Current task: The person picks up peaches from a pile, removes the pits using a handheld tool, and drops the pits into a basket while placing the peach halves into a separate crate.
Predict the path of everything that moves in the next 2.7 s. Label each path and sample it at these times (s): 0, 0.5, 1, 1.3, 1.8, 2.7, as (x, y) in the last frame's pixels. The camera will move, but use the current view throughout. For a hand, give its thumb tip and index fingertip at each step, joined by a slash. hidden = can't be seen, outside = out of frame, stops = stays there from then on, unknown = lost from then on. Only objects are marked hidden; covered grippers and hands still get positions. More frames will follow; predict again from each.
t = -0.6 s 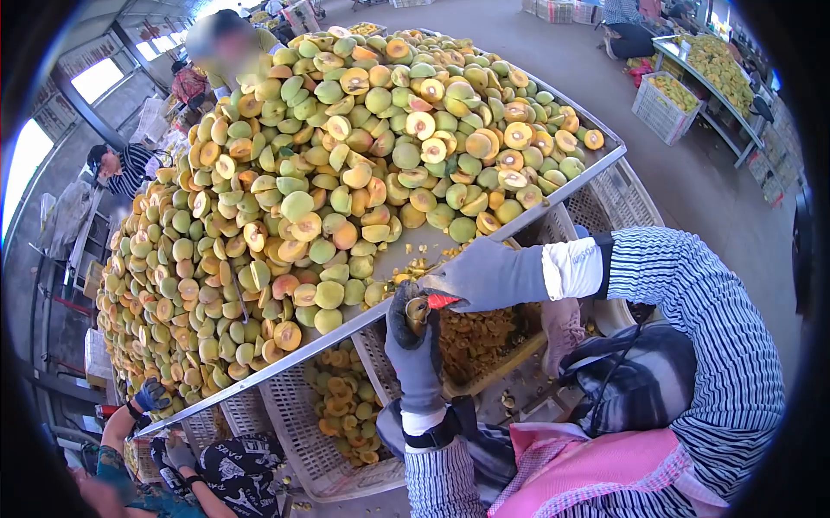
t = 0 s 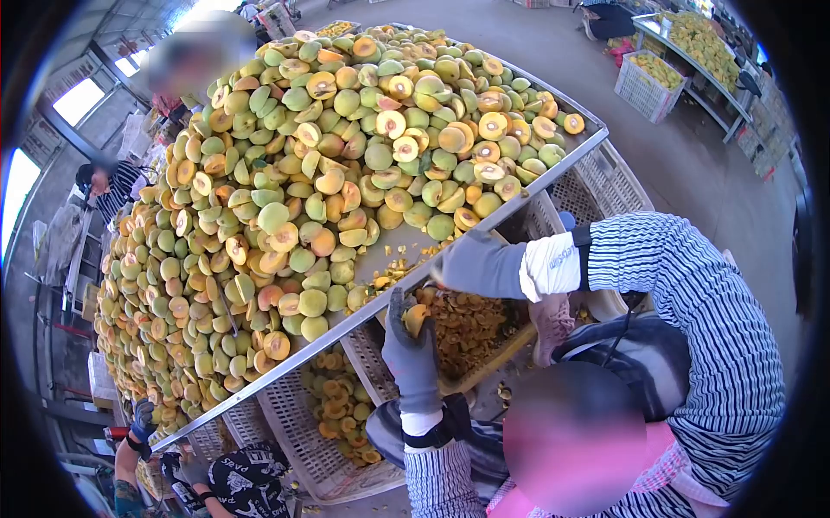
yellow peach half: (415, 319) (411, 323) (400, 335) (398, 338) (392, 339) (409, 328)
red-handled pitting tool: (437, 287) (451, 273) (429, 332) (428, 340) (421, 339) (432, 338)
left hand: (429, 320)/(394, 296) (424, 321)/(393, 301) (375, 334)/(374, 313) (366, 339)/(366, 312) (383, 332)/(359, 308) (367, 319)/(382, 287)
right hand: (452, 270)/(445, 262) (460, 273)/(454, 260) (431, 353)/(437, 326) (425, 362)/(438, 341) (412, 360)/(444, 355) (421, 349)/(451, 362)

